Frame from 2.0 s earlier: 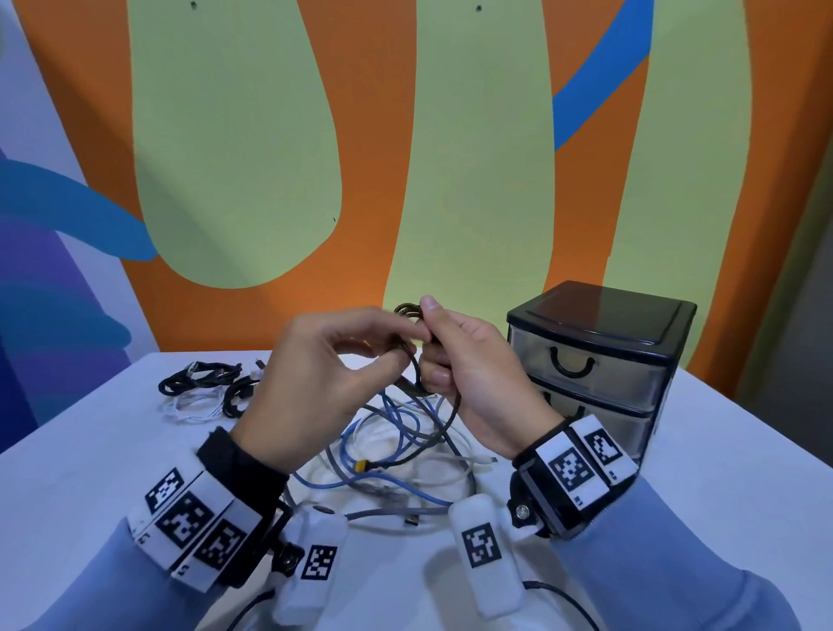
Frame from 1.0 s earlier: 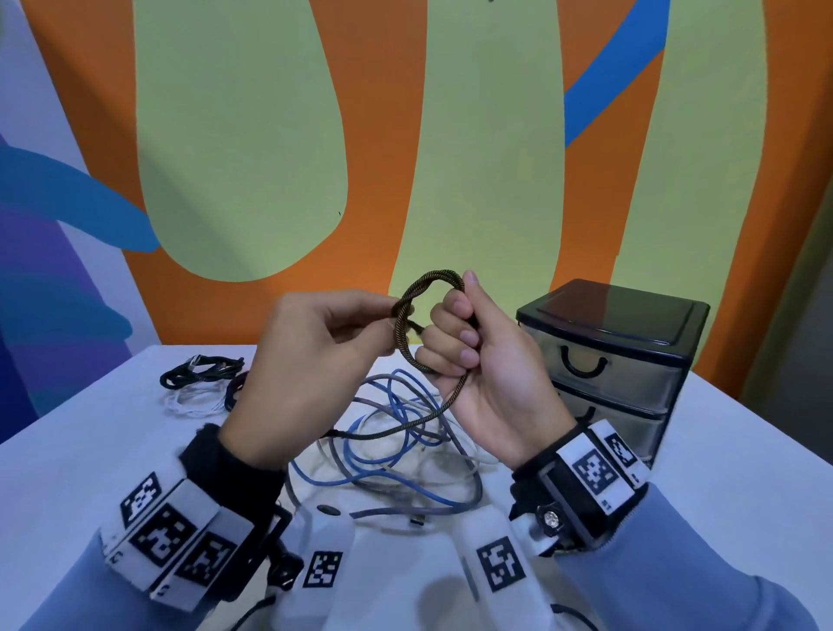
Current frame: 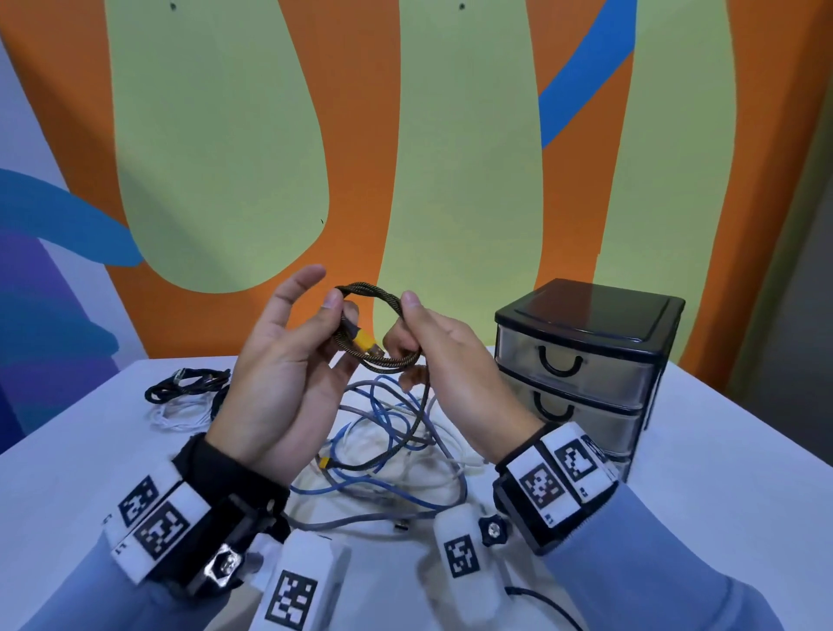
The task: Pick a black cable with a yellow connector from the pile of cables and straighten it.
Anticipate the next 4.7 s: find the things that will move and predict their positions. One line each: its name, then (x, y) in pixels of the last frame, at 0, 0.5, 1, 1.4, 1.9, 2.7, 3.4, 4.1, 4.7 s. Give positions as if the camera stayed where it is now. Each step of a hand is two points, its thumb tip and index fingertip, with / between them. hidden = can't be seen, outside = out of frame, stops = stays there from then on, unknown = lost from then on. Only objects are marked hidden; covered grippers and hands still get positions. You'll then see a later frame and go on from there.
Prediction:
black braided cable with yellow connectors: (375, 328) (408, 326) (425, 309) (387, 348) (386, 351) (348, 309) (384, 356) (372, 344) (406, 338)
left hand: (340, 302)/(328, 269) (403, 347)/(385, 287) (356, 347)/(344, 343) (357, 336)/(376, 322) (385, 351)/(359, 304) (332, 302)/(311, 283) (383, 354)/(380, 343) (354, 329)/(378, 331) (351, 309)/(357, 300)
right hand: (410, 292)/(412, 350) (450, 278)/(448, 320) (480, 270)/(484, 309) (422, 294)/(437, 339) (418, 300)/(430, 346) (366, 328)/(380, 297) (413, 313)/(380, 302) (411, 306)/(379, 289) (443, 294)/(425, 278)

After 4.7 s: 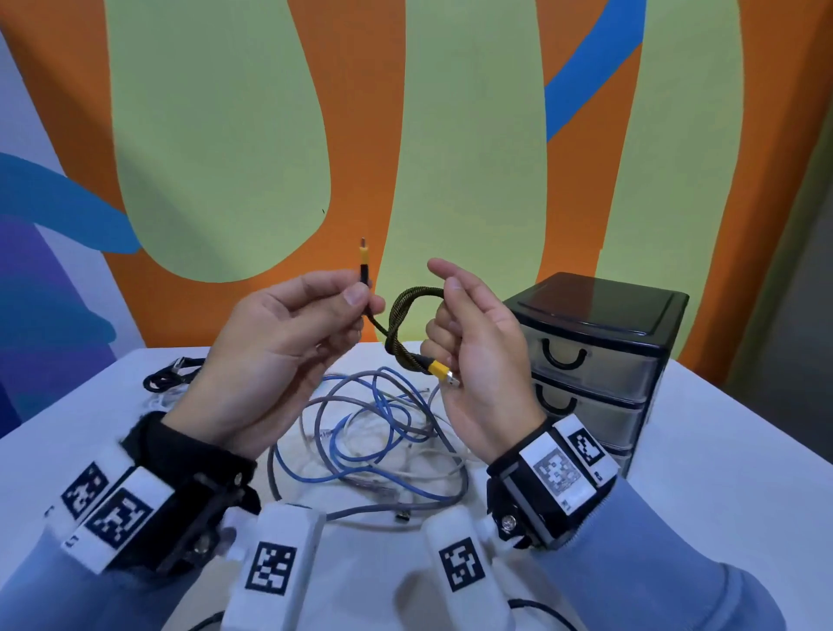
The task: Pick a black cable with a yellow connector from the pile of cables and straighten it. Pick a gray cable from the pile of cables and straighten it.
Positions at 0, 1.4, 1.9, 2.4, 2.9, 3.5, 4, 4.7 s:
black braided cable with yellow connectors: (409, 328) (385, 336) (379, 342) (246, 325) (171, 439) (144, 428) (81, 403) (81, 403)
gray network cable: (368, 462) (368, 462) (368, 462) (339, 465) (353, 441) (392, 351) (364, 306) (331, 311)
long blue cable: (371, 429) (371, 429) (371, 429) (371, 429) (345, 415) (370, 406) (350, 388) (358, 403)
white cable: (406, 449) (406, 449) (406, 449) (406, 449) (399, 475) (416, 440) (409, 452) (398, 469)
left hand: (354, 297)/(361, 289) (370, 312)/(391, 307) (385, 333)/(372, 306) (238, 303)/(238, 302) (144, 408)/(158, 417) (365, 255)/(365, 292) (298, 241)/(312, 267) (235, 268)/(261, 282)
right hand: (447, 285)/(428, 268) (411, 297)/(410, 301) (409, 304)/(411, 304) (355, 414)/(368, 401) (378, 357)/(381, 372) (419, 321)/(405, 291) (340, 357)/(352, 380) (426, 284)/(460, 338)

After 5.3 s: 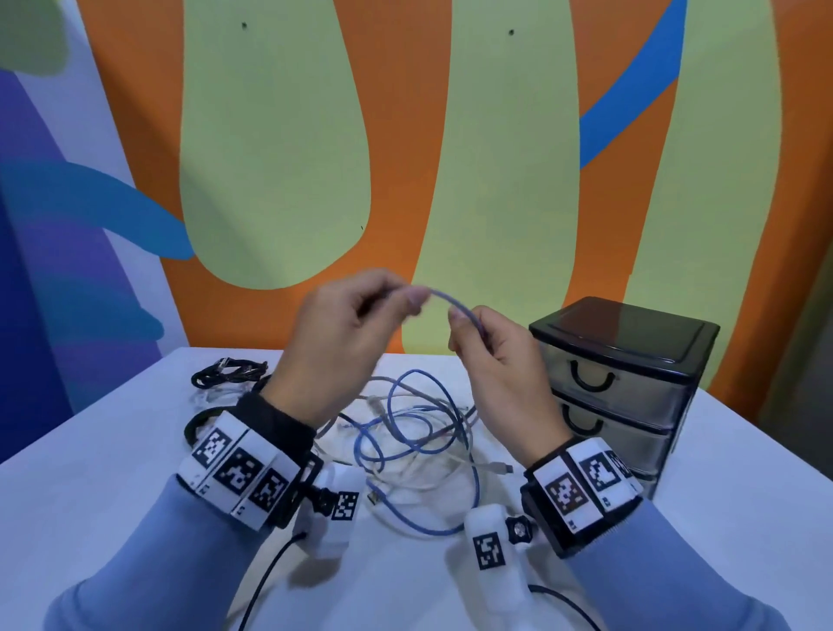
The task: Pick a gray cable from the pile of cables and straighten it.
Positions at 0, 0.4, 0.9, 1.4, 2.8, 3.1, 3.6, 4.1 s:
gray network cable: (440, 297) (353, 251) (331, 243) (327, 306) (333, 242) (309, 229) (310, 246) (278, 243)
long blue cable: (416, 442) (416, 442) (416, 442) (414, 466) (434, 421) (437, 413) (429, 419) (431, 422)
white cable: (429, 466) (429, 466) (429, 466) (436, 477) (433, 387) (432, 386) (436, 398) (443, 425)
left hand: (419, 290)/(423, 310) (210, 230)/(239, 263) (274, 233)/(293, 270) (259, 271)/(277, 282) (251, 221)/(261, 242) (212, 213)/(228, 238) (275, 236)/(291, 249) (258, 206)/(270, 231)
right hand: (456, 313)/(460, 356) (486, 308)/(472, 340) (423, 350)/(425, 340) (436, 354)/(437, 383) (444, 375)/(430, 340) (460, 382)/(444, 355) (481, 353)/(450, 347) (450, 361)/(446, 346)

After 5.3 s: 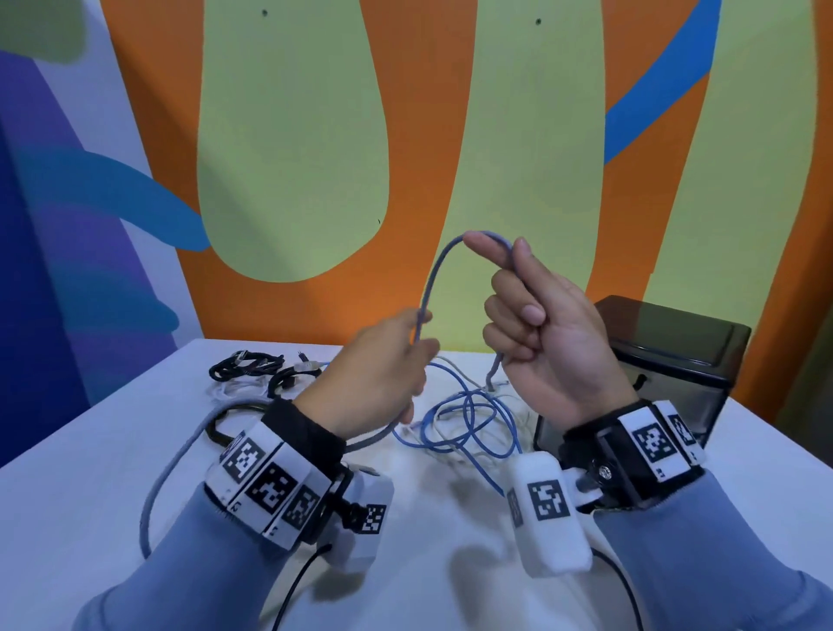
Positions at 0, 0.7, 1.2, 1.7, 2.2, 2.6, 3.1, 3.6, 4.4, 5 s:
gray network cable: (427, 293) (426, 281) (492, 371) (450, 330) (490, 287) (509, 327) (455, 330) (469, 328) stops
left hand: (429, 335)/(435, 315) (406, 308)/(416, 304) (498, 407)/(461, 424) (442, 305)/(404, 324) (420, 345)/(411, 363) (518, 386)/(470, 405) (427, 285)/(431, 264) (430, 294)/(450, 284) (458, 334)/(467, 292) (393, 278)/(407, 268)
right hand: (514, 247)/(463, 244) (491, 275)/(458, 303) (495, 279)/(471, 264) (467, 307)/(443, 340) (541, 248)/(482, 238) (525, 260)/(499, 241) (476, 296)/(474, 335) (497, 281)/(508, 317) (494, 283)/(472, 303) (496, 291)/(464, 300)

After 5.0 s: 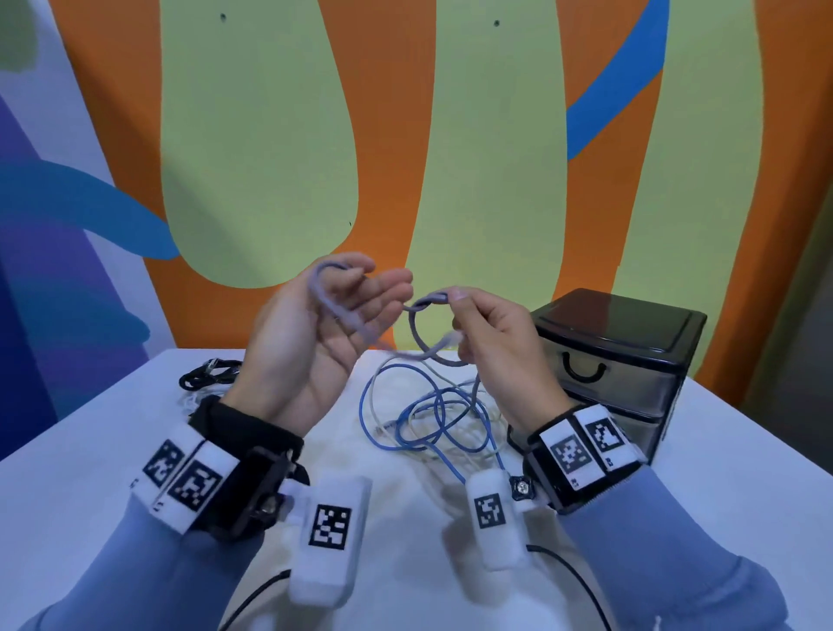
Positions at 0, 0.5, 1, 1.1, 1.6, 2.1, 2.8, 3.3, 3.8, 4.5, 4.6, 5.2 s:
gray network cable: (429, 328) (451, 302) (426, 306) (423, 315) (427, 328) (428, 336) (409, 329) (444, 318) (467, 333) (442, 323) (436, 324) (409, 318)
long blue cable: (427, 416) (427, 416) (423, 452) (421, 453) (427, 458) (427, 458) (427, 458) (427, 458) (427, 458) (427, 458) (427, 458) (418, 455)
white cable: (442, 429) (442, 429) (427, 465) (427, 470) (433, 479) (433, 479) (433, 479) (433, 479) (433, 479) (433, 479) (433, 479) (424, 474)
left hand: (355, 279)/(367, 268) (341, 267)/(364, 267) (361, 286)/(384, 297) (382, 295)/(401, 309) (399, 321)/(406, 298) (442, 345)/(431, 330) (374, 276)/(397, 295) (386, 288)/(412, 316) (465, 369)/(473, 392) (463, 362)/(467, 351) (455, 355)/(453, 335) (410, 324)/(412, 308)
right hand: (460, 288)/(428, 298) (495, 269)/(466, 275) (470, 271)/(462, 292) (458, 275)/(448, 301) (458, 277)/(446, 325) (450, 285)/(441, 329) (443, 299)/(447, 351) (484, 285)/(477, 309) (497, 296)/(470, 298) (439, 298)/(411, 300) (446, 297)/(401, 305) (438, 297)/(403, 300)

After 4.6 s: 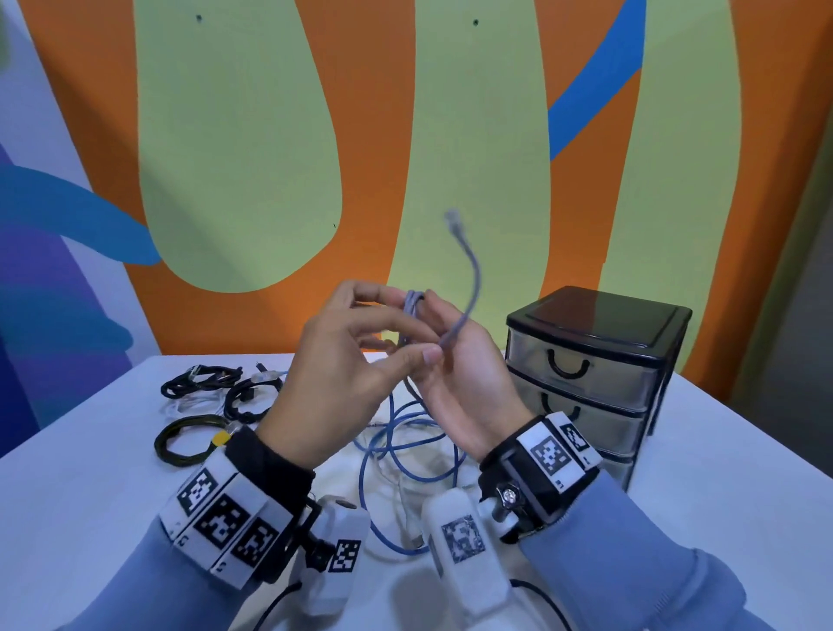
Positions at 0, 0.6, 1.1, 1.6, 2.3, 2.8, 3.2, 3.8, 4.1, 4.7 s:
gray network cable: (416, 325) (389, 320) (388, 305) (365, 329) (427, 333) (400, 343) (404, 336) (383, 333) (395, 321) (418, 350)
long blue cable: (407, 462) (398, 459) (393, 470) (391, 487) (406, 493) stops
white cable: (410, 488) (404, 479) (403, 497) (397, 514) (392, 534) stops
left hand: (435, 357)/(433, 337) (390, 326)/(392, 310) (378, 304)/(374, 297) (367, 313)/(382, 317) (385, 330)/(407, 337) (378, 342)/(389, 358) (381, 322)/(406, 316) (354, 338)/(364, 347) (336, 314)/(347, 320) (398, 359)/(396, 352)
right hand: (426, 298)/(382, 307) (418, 298)/(383, 302) (422, 292)/(406, 315) (383, 310)/(399, 343) (414, 302)/(446, 323) (382, 322)/(430, 349) (398, 316)/(401, 323) (424, 319)/(396, 310) (431, 293)/(411, 282) (421, 307)/(410, 314)

